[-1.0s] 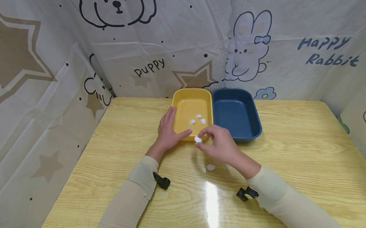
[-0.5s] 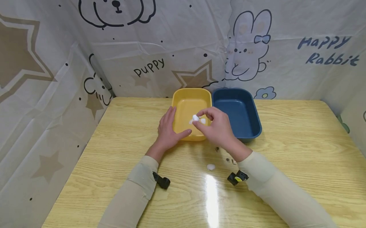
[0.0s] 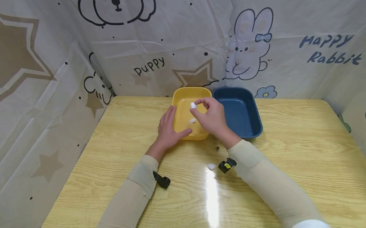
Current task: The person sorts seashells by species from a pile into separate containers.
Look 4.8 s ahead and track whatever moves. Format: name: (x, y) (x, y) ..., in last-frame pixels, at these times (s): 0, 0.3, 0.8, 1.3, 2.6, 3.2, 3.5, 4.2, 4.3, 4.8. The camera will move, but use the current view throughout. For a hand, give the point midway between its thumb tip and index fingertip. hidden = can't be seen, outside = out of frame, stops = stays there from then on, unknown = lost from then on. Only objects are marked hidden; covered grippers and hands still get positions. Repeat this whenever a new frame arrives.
white oval clam shell: (193, 106) (193, 102) (189, 98) (192, 100) (194, 111) stops
right hand: (193, 108) (192, 104) (189, 99) (192, 102) (192, 99) (197, 106) (200, 112) (202, 136) (203, 139) (206, 156)

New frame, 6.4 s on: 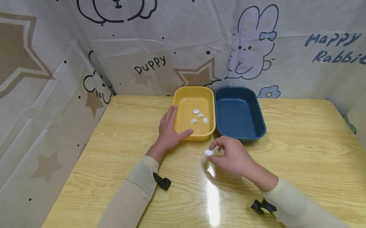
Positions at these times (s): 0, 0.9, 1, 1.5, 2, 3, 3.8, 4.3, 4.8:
white clam shell: (209, 153) (203, 117) (201, 113) (193, 100) (188, 98) (187, 120) stops
right hand: (208, 153) (202, 118) (201, 115) (193, 102) (187, 100) (188, 104) (194, 99) (209, 104) (218, 117)

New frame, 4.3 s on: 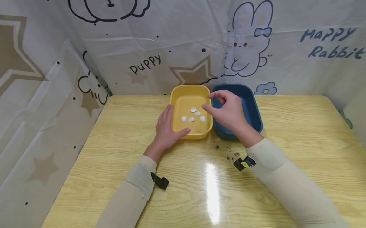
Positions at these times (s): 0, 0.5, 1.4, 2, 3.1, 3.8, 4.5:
small dark brown snail shell: (217, 147) (217, 147) (217, 147) (217, 147) (216, 150) (216, 148) (222, 122)
right hand: (205, 102) (214, 116) (216, 142) (217, 148) (216, 150) (215, 149) (221, 124)

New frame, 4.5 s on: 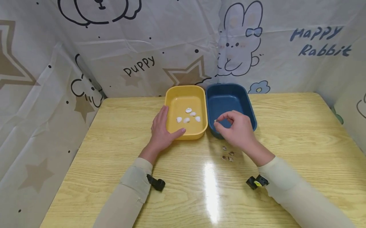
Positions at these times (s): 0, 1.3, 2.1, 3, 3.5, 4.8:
small dark brown snail shell: (216, 121) (213, 101) (213, 112) stops
right hand: (215, 123) (213, 103) (214, 101) (218, 111) (219, 130) (222, 148)

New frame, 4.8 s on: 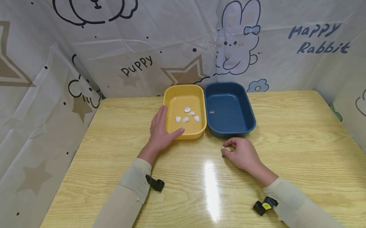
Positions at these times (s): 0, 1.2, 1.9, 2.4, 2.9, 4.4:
small pale spiral shell: (223, 148) (224, 146) (226, 118) (224, 108) (220, 104) (219, 113)
right hand: (221, 147) (223, 146) (225, 119) (223, 109) (220, 105) (221, 104)

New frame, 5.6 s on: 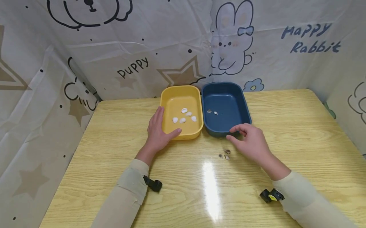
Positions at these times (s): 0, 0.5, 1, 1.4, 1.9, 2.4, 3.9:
small brown and cream spiral shell: (228, 152) (228, 152) (227, 152) (227, 151) (228, 150) (225, 140) (223, 101)
right hand: (227, 135) (227, 144) (227, 149) (226, 151) (227, 149) (225, 141) (223, 103)

